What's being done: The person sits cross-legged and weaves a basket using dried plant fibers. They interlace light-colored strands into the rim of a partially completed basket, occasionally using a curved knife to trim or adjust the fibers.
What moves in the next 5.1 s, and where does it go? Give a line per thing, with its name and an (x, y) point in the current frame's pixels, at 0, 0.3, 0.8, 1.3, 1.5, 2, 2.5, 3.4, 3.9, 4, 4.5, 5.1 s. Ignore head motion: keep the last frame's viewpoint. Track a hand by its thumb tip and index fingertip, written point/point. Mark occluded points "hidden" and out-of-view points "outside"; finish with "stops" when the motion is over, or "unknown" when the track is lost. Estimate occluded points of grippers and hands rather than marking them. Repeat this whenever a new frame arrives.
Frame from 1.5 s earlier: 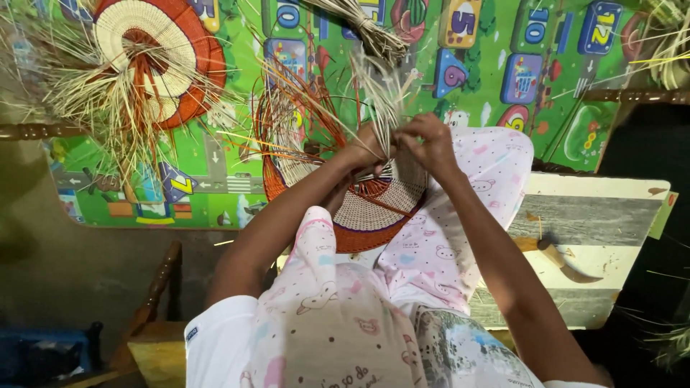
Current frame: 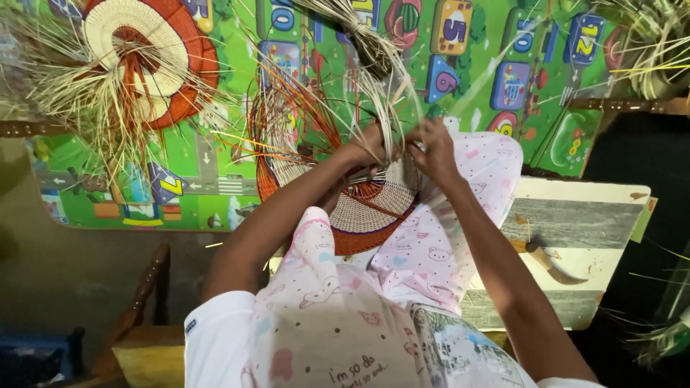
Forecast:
left hand: (400, 159)/(398, 155) (394, 155)/(393, 150) (393, 152)/(394, 145) (390, 151)/(389, 156) (397, 150)/(390, 150) (384, 124)/(377, 131) (329, 18)/(325, 37) (398, 132)/(398, 128) (406, 150)/(398, 149) (406, 146)/(399, 145) (400, 145)/(393, 128) (417, 136)/(388, 126)
right hand: (405, 142)/(406, 146) (405, 149)/(405, 148) (401, 139)/(410, 128) (403, 130)/(406, 130) (405, 158)/(407, 157) (384, 176)/(386, 166) (465, 321)/(461, 322) (412, 139)/(407, 142) (415, 139)/(412, 150) (412, 135)/(408, 139) (422, 127)/(415, 129) (465, 66)/(453, 84)

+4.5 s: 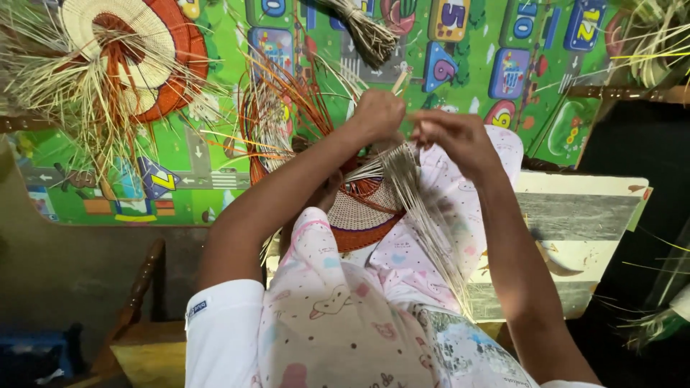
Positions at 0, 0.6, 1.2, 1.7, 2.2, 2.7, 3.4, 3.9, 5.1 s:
left hand: (396, 140)/(389, 123) (413, 132)/(384, 122) (403, 130)/(392, 126) (395, 132)/(396, 122) (368, 166)/(371, 164) (343, 146)/(343, 150) (367, 162)/(363, 164) (336, 196)/(328, 188) (328, 184)/(314, 180)
right hand: (419, 127)/(412, 128) (465, 64)/(452, 83) (458, 68)/(453, 76) (410, 113)/(410, 120) (402, 138)/(401, 137) (380, 149)/(376, 151) (373, 163)/(377, 156) (364, 180)/(354, 174) (410, 145)/(401, 138)

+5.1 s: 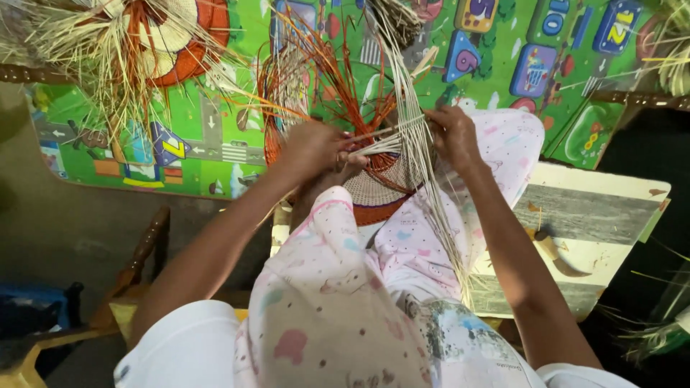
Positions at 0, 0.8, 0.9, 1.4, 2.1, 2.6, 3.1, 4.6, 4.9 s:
left hand: (344, 157)/(330, 152) (384, 140)/(388, 137) (383, 140)/(385, 139) (400, 131)/(399, 130) (400, 140)/(402, 136) (398, 130)/(398, 136) (406, 127)/(405, 127) (406, 124)/(404, 122) (406, 136)/(405, 127)
right hand: (431, 125)/(423, 117) (394, 124)/(399, 124) (387, 113)/(390, 113) (428, 118)/(426, 118) (433, 98)/(430, 116) (406, 140)/(412, 139) (413, 133)/(416, 133) (408, 122)/(417, 123) (415, 121)/(418, 119)

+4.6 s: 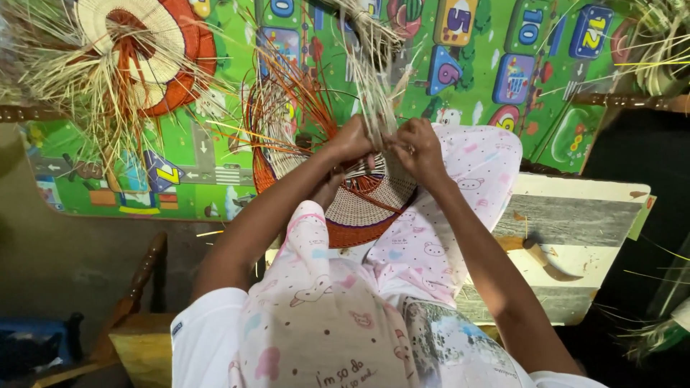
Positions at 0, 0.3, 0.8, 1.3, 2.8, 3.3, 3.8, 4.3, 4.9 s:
left hand: (387, 144)/(385, 143) (388, 155)/(387, 146) (389, 156)/(386, 149) (391, 144)/(389, 142) (389, 151)/(386, 142) (388, 146)/(390, 143) (371, 77)/(367, 101) (362, 15)/(339, 7) (406, 135)/(399, 130)
right hand: (390, 141)/(398, 141) (397, 139)/(399, 137) (401, 136)/(399, 134) (405, 134)/(405, 132) (405, 138)/(406, 138) (410, 125)/(407, 127) (380, 186)/(381, 184) (504, 349)/(486, 348) (405, 168)/(404, 170)

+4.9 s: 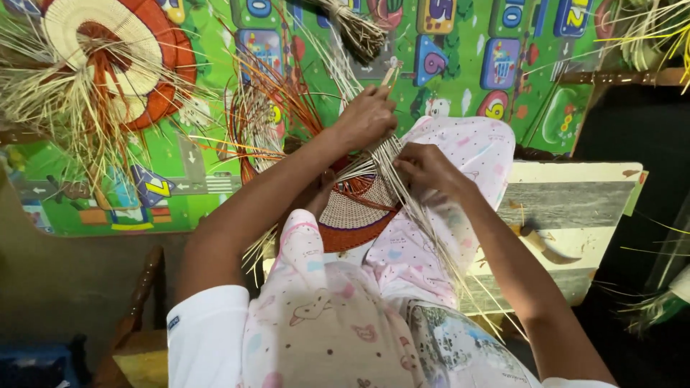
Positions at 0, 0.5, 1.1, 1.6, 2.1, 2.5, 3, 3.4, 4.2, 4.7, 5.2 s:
left hand: (394, 134)/(387, 130) (382, 121)/(378, 125) (384, 140)/(386, 136) (389, 127)/(372, 120) (380, 119)/(384, 115) (384, 131)/(374, 118) (389, 134)/(374, 126) (386, 120)/(376, 128) (398, 113)/(391, 139) (354, 166)/(354, 175) (277, 221)/(270, 228)
right hand: (395, 169)/(394, 171) (392, 125)/(391, 137) (391, 124)/(395, 135) (389, 140)/(385, 143) (392, 124)/(388, 131) (400, 97)/(396, 104) (401, 87)/(398, 103) (410, 80)/(406, 85) (404, 85)/(402, 101) (397, 136)/(397, 136) (345, 182)/(343, 175)

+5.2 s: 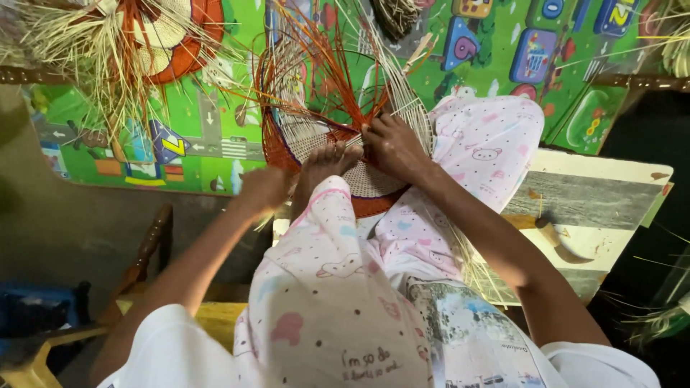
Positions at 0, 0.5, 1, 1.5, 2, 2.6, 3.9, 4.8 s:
left hand: (293, 179)/(285, 186) (382, 130)/(377, 134) (394, 113)/(395, 117) (400, 121)/(396, 122) (399, 121)/(395, 125) (400, 113)/(401, 113) (408, 113)/(402, 109) (401, 106)/(396, 105)
right hand: (366, 146)/(365, 139) (414, 122)/(401, 111) (428, 28)/(433, 17) (404, 102)/(406, 100) (399, 87)/(406, 86) (403, 103)/(410, 98) (411, 93)/(415, 90) (426, 107)/(423, 101)

